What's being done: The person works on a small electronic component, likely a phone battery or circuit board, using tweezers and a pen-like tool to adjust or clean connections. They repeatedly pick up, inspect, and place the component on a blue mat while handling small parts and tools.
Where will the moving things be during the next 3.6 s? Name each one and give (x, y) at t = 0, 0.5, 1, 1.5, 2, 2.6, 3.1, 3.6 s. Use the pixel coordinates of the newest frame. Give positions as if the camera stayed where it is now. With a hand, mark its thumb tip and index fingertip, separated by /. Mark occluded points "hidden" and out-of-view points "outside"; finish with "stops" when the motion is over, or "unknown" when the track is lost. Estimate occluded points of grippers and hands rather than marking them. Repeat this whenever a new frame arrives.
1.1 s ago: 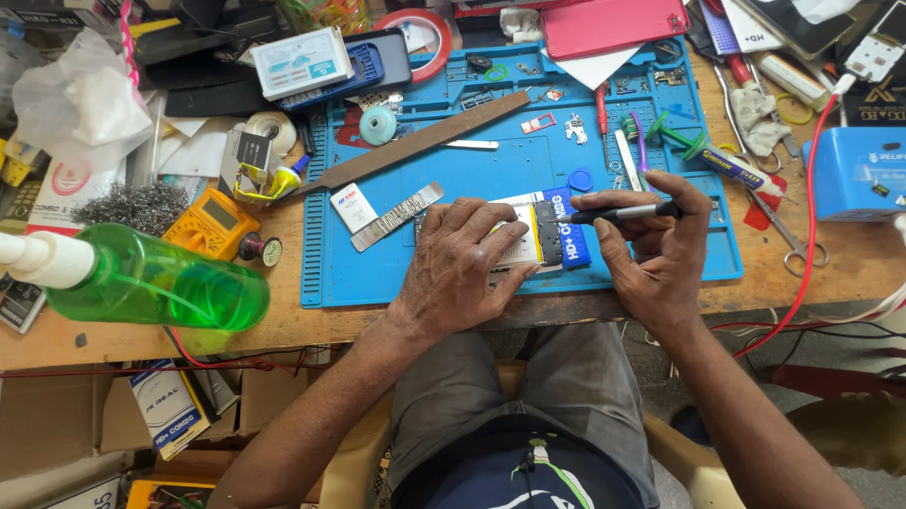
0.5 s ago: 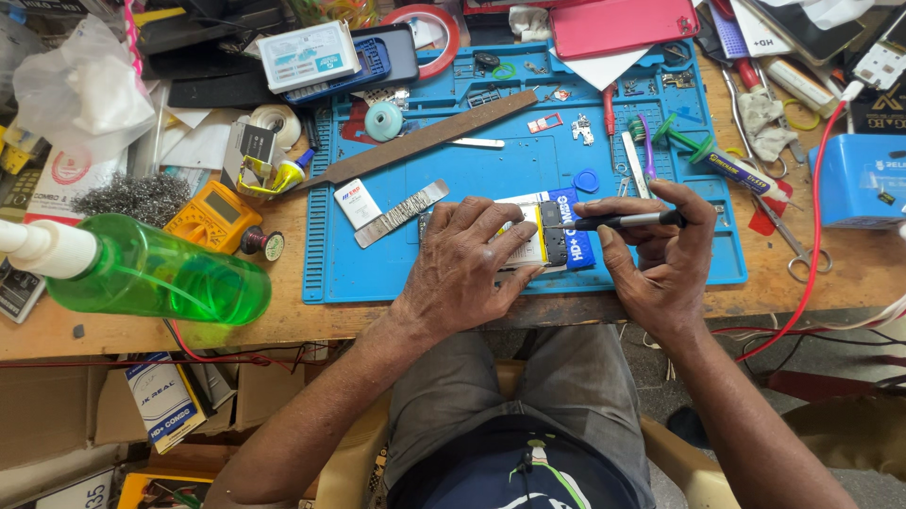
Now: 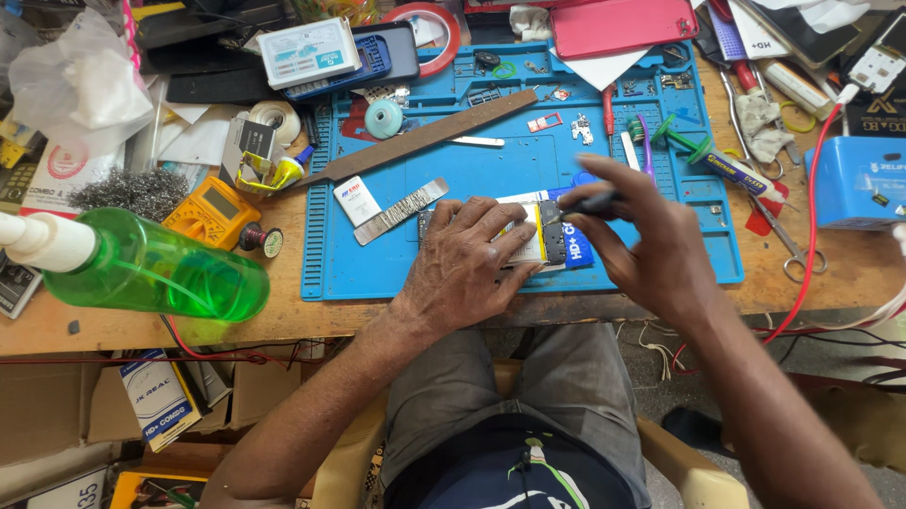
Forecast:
black precision screwdriver: (587, 205) (570, 182) (561, 185) (582, 185) (572, 176) (576, 177) (640, 167) (617, 177)
opened smartphone with exposed battery: (498, 236) (497, 236) (497, 238) (496, 237) (496, 235) (494, 237) (494, 239) (536, 179)
left hand: (536, 267)/(530, 229) (479, 282)/(467, 213) (476, 275)/(458, 207) (476, 274)/(456, 206) (477, 273)/(457, 205) (455, 278)/(446, 205) (458, 278)/(446, 196) (563, 174)/(496, 98)
right hand: (574, 223)/(587, 159) (545, 206)/(543, 148) (539, 214)/(524, 157) (549, 196)/(571, 138) (546, 211)/(551, 140) (546, 201)/(558, 135) (637, 152)/(720, 50) (568, 214)/(562, 175)

